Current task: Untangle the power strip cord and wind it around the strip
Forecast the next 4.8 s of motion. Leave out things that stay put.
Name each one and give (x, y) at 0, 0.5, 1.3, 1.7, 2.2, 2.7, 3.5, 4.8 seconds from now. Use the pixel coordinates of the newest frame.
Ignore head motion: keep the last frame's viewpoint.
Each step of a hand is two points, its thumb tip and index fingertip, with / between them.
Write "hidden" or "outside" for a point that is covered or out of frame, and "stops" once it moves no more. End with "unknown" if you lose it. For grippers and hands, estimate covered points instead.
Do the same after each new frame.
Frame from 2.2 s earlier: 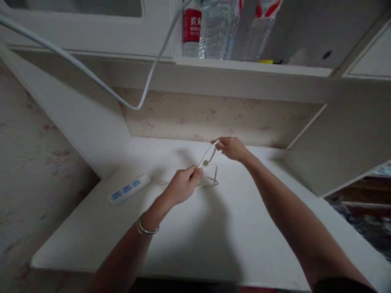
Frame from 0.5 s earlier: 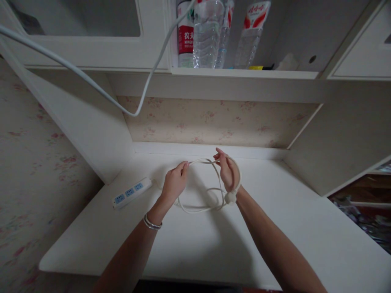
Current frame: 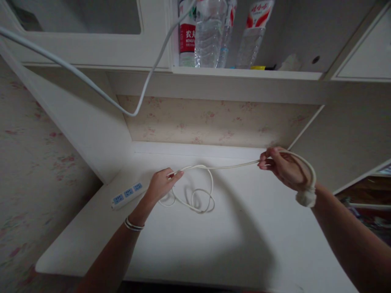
white power strip with blue sockets and cord: (129, 193) (128, 193) (130, 191) (134, 189) (132, 192) (131, 192) (137, 194) (147, 197)
left hand: (180, 172)/(173, 181) (166, 166)/(159, 176) (168, 171)/(170, 175) (186, 178)/(189, 169) (195, 174)/(203, 181) (196, 173)/(195, 186) (192, 171)/(193, 178) (190, 180)/(192, 188)
right hand: (270, 149)/(265, 158) (325, 161)/(318, 166) unknown

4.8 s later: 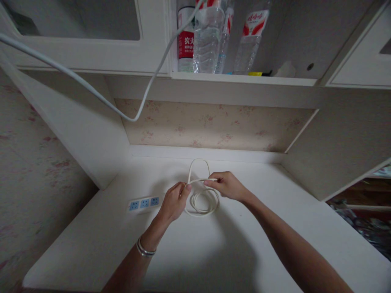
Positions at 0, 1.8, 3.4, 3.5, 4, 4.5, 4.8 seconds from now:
left hand: (189, 185)/(191, 193) (176, 187)/(180, 187) (189, 197)/(192, 192) (190, 197)/(193, 193) (187, 194)/(188, 198) (174, 187)/(172, 197) (178, 184)/(180, 192)

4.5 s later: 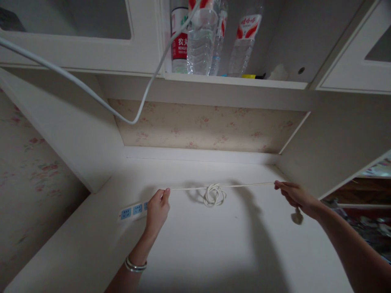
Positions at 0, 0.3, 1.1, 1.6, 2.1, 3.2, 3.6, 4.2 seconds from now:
white power strip with blue sockets and cord: (137, 210) (137, 211) (137, 214) (140, 213) (140, 214) (143, 210) (146, 212) (138, 212)
left hand: (168, 190)/(167, 201) (173, 188)/(175, 196) (196, 212)/(197, 193) (193, 202)/(191, 189) (192, 203)/(190, 191) (198, 212)/(198, 221) (202, 214)/(206, 210) (191, 209)/(193, 212)
right hand: (277, 182)/(277, 189) (274, 206)/(271, 213) (202, 189)/(202, 199) (197, 202)/(194, 196) (196, 207)/(193, 196) (210, 205)/(209, 210) (211, 198)/(208, 202) (225, 202)/(231, 212)

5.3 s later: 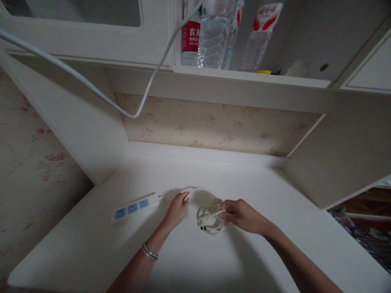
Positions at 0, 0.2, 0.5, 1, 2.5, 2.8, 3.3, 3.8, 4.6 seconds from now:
white power strip with blue sockets and cord: (134, 208) (134, 208) (132, 209) (135, 210) (124, 211) (123, 211) (124, 213) (120, 213) (122, 189)
left hand: (187, 198)/(190, 193) (186, 200)/(189, 200) (184, 196)/(186, 200) (183, 192)/(187, 192) (181, 200)/(180, 208) (182, 197)/(180, 204) (178, 194)/(180, 193) (133, 212)/(135, 195) (134, 184)/(129, 180)
right hand: (220, 216)/(221, 216) (214, 195)/(217, 205) (199, 197)/(204, 203) (181, 196)/(179, 198) (234, 191)/(234, 196) (234, 194)/(231, 194) (201, 209)/(199, 202) (182, 200)/(180, 197) (166, 191)/(165, 183)

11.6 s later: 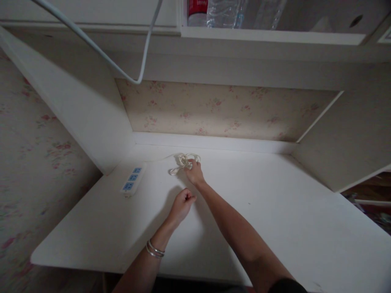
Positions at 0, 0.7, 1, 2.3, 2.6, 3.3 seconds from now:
white power strip with blue sockets and cord: (133, 179) (134, 179) (137, 181) (140, 180) stops
left hand: (194, 197)/(189, 200) (181, 186)/(178, 192) (191, 188)/(189, 181) (192, 180)/(196, 176) (196, 184)/(200, 179) (192, 180)/(192, 175)
right hand: (185, 168)/(186, 161) (193, 171)/(190, 169) (204, 188)/(205, 182) (210, 188)/(207, 184) (206, 191)/(203, 184) (204, 199)/(204, 183)

